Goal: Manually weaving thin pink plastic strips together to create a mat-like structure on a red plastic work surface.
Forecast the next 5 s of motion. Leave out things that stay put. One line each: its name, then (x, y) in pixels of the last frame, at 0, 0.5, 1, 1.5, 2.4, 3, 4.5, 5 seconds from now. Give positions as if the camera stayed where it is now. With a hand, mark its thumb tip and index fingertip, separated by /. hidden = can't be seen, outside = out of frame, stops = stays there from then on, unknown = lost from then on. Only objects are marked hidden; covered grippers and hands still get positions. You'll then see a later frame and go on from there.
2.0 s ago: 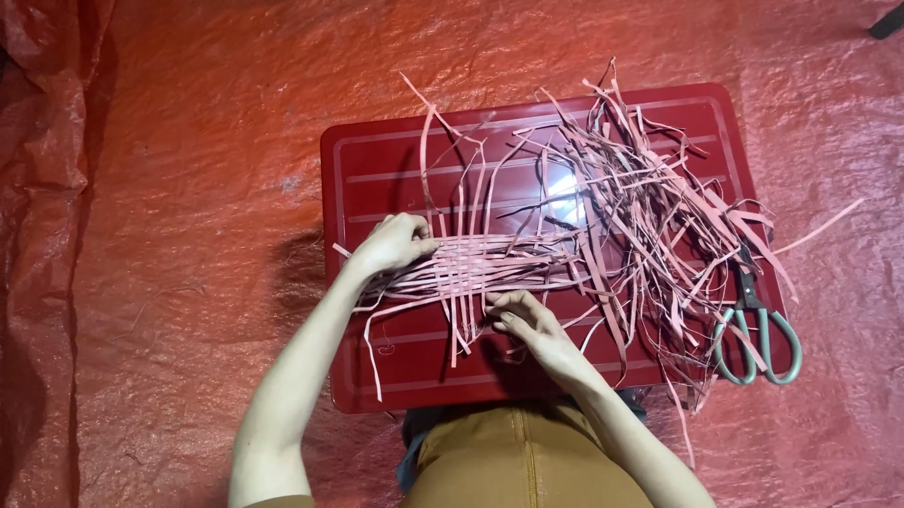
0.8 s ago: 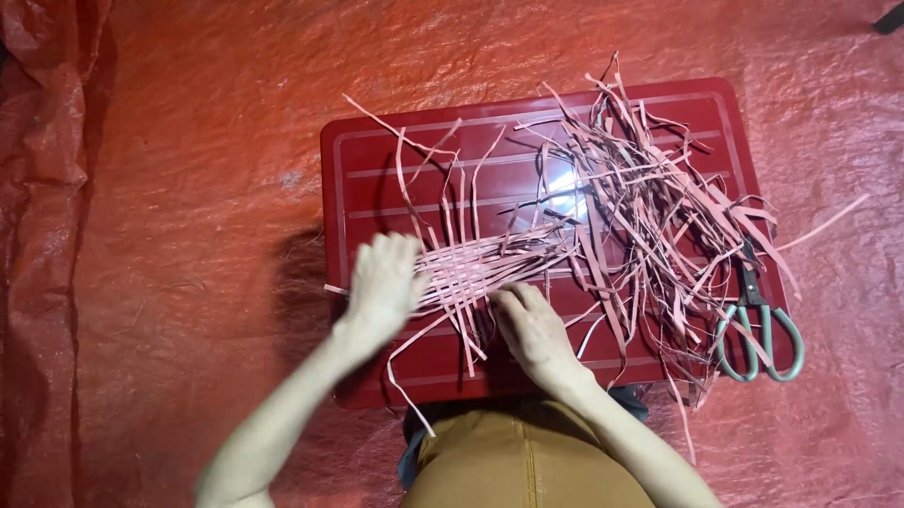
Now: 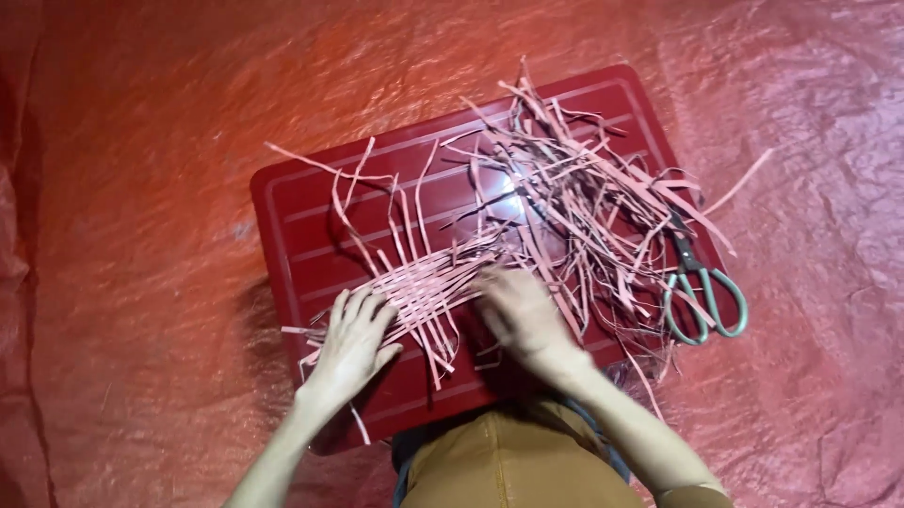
single pink plastic strip: hidden hidden hidden (663, 224) (736, 280) (526, 315) (477, 337) (446, 363)
left hand: (398, 351)/(393, 315) (406, 335)/(405, 301) (416, 335)/(416, 302) (435, 333)/(435, 300) (427, 343)/(428, 308) (408, 309)/(405, 265) (391, 367)/(396, 373) (361, 318)/(362, 324)
right hand: (485, 310)/(473, 288) (598, 247)/(602, 245) (627, 228)/(626, 227) (668, 222)/(659, 214) (713, 291)/(717, 290) (557, 311)/(544, 315) (569, 313)/(561, 303) (516, 419)/(527, 418)

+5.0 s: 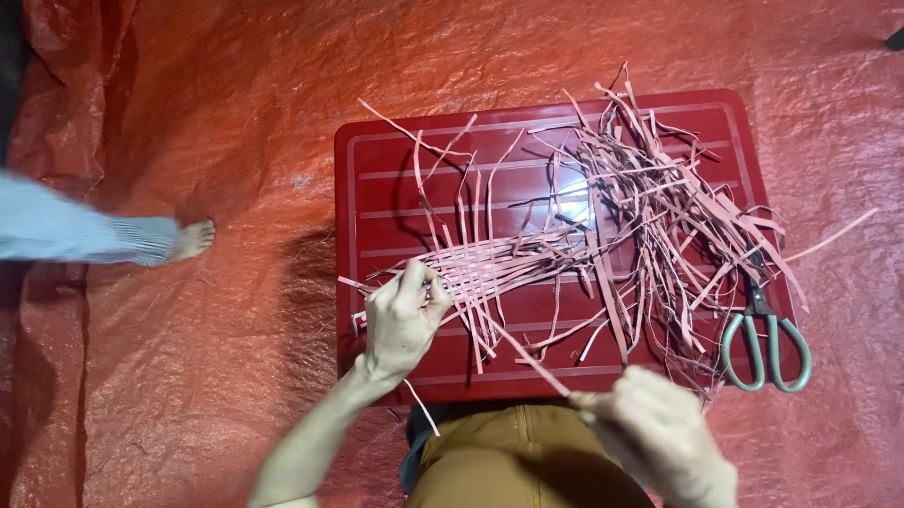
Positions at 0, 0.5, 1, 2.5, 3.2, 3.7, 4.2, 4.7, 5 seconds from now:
single pink plastic strip: (511, 343) (517, 294) (473, 252) (457, 249) (448, 247) (415, 202) (437, 202) (450, 223) (452, 224)
left hand: (431, 281)/(432, 287) (433, 299)/(442, 297) (414, 277)/(431, 264) (444, 311)/(443, 258) (447, 298)/(442, 253) (409, 214)/(421, 218) (432, 206)/(443, 207) (444, 230)/(453, 234) (449, 226)/(459, 227)
right hand: (577, 414)/(588, 415) (612, 301)/(607, 297) (515, 251)/(519, 249) (474, 309)/(464, 265) (455, 302)/(448, 262) stops

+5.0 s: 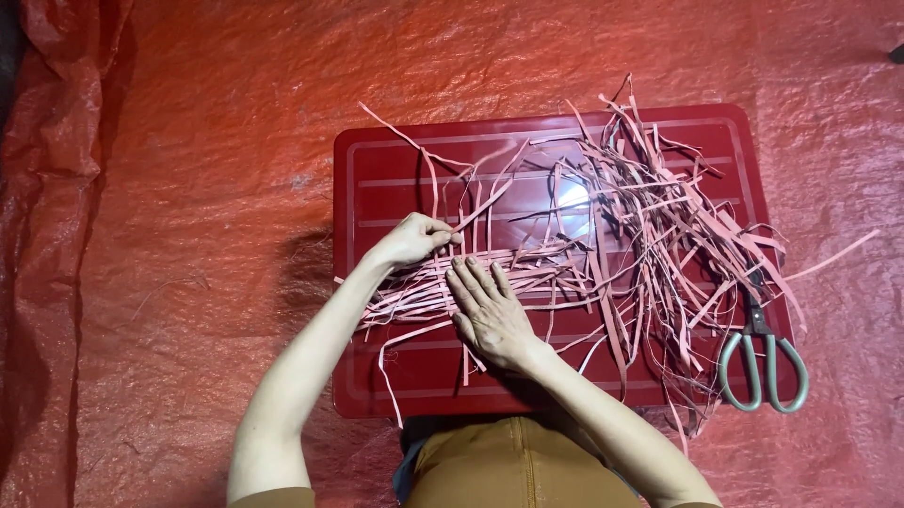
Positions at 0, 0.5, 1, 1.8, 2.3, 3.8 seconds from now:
single pink plastic strip: (452, 233) (453, 231) (425, 244) (479, 391) (470, 391) (435, 261)
left hand: (449, 235)/(459, 236) (447, 233)/(457, 237) (403, 264)/(418, 257) (465, 381)/(481, 367) (455, 384)/(470, 368) (430, 273)/(426, 267)

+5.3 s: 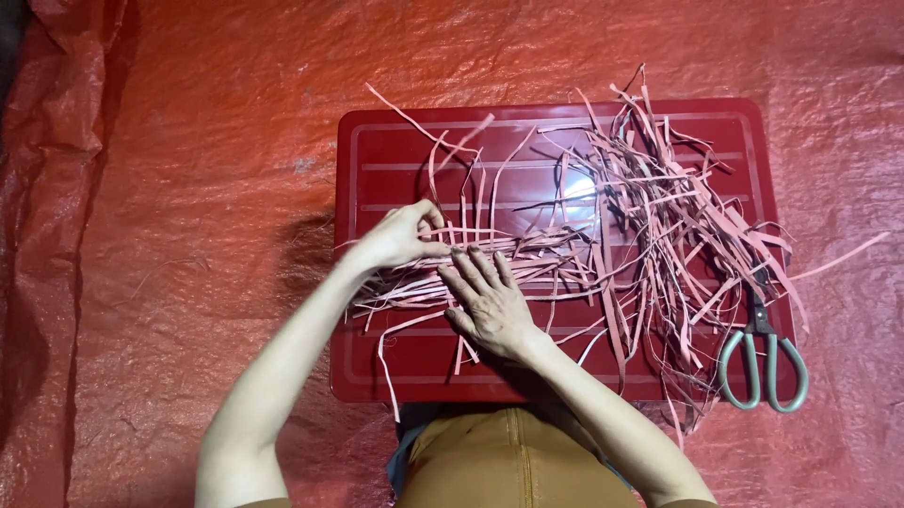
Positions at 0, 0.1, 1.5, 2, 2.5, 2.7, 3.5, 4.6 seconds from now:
single pink plastic strip: (441, 230) (437, 227) (447, 240) (454, 204) (455, 208) (457, 212) (400, 157) (427, 178)
left hand: (448, 256)/(438, 230) (441, 239)/(448, 229) (442, 245)/(452, 240) (454, 201)/(462, 196) (456, 209)/(461, 196) (457, 211)/(463, 204) (395, 160)/(406, 158) (425, 179)/(428, 171)

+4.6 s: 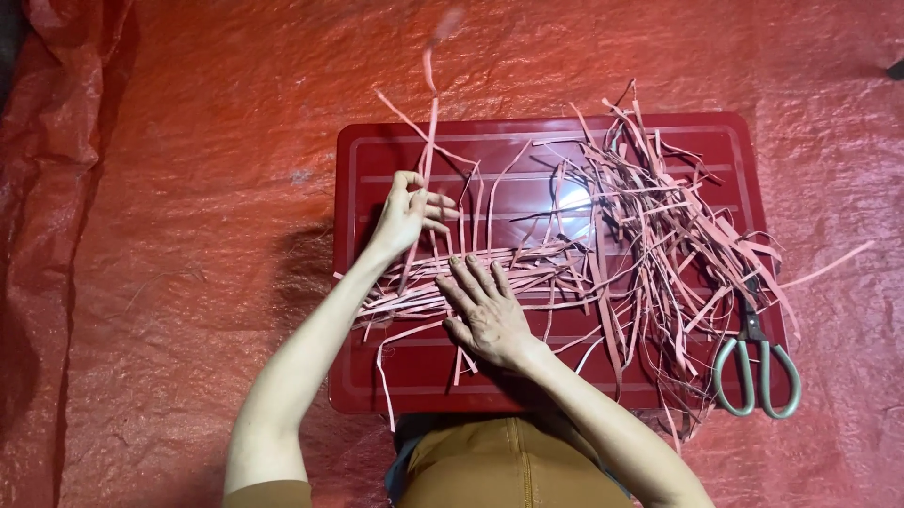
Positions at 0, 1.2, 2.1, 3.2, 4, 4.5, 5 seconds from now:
single pink plastic strip: (424, 190) (460, 222) (452, 212) (453, 249) (433, 248) stops
left hand: (422, 191)/(425, 183) (477, 230)/(483, 214) (458, 209)/(473, 216) (462, 243)/(471, 243) (394, 242)/(404, 226) (408, 258)/(425, 252) (396, 249)/(401, 235)

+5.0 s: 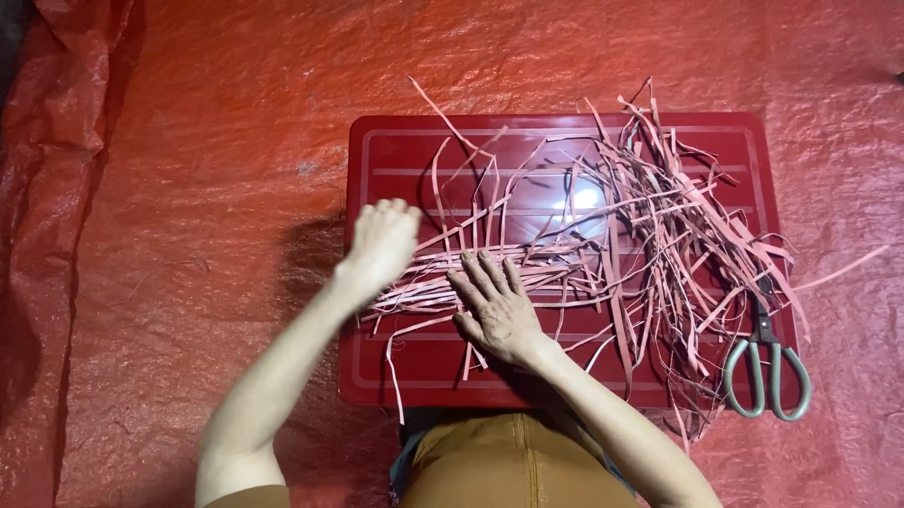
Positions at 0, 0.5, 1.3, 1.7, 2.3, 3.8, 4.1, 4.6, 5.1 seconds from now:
woven pink strip mat: (470, 278) (473, 277) (475, 279) (472, 276) (473, 277) (490, 276) (500, 270) stops
single pink plastic strip: (441, 237) (459, 244) (458, 241) (457, 242) (458, 249) stops
left hand: (407, 242)/(413, 228) (472, 242)/(476, 228) (473, 242)/(480, 232) (452, 264)/(464, 238) (458, 281)/(473, 251) (468, 284)/(487, 252) (483, 291)/(499, 265) (488, 299)/(503, 277) (489, 306)/(508, 283)
right hand: (452, 317)/(449, 274) (455, 317)/(455, 275) (456, 316)/(455, 274) (456, 316)/(457, 278) (455, 317)/(458, 276) (721, 276)/(715, 255) (686, 294)/(696, 292) (718, 296)/(728, 295) (691, 312)/(697, 311)

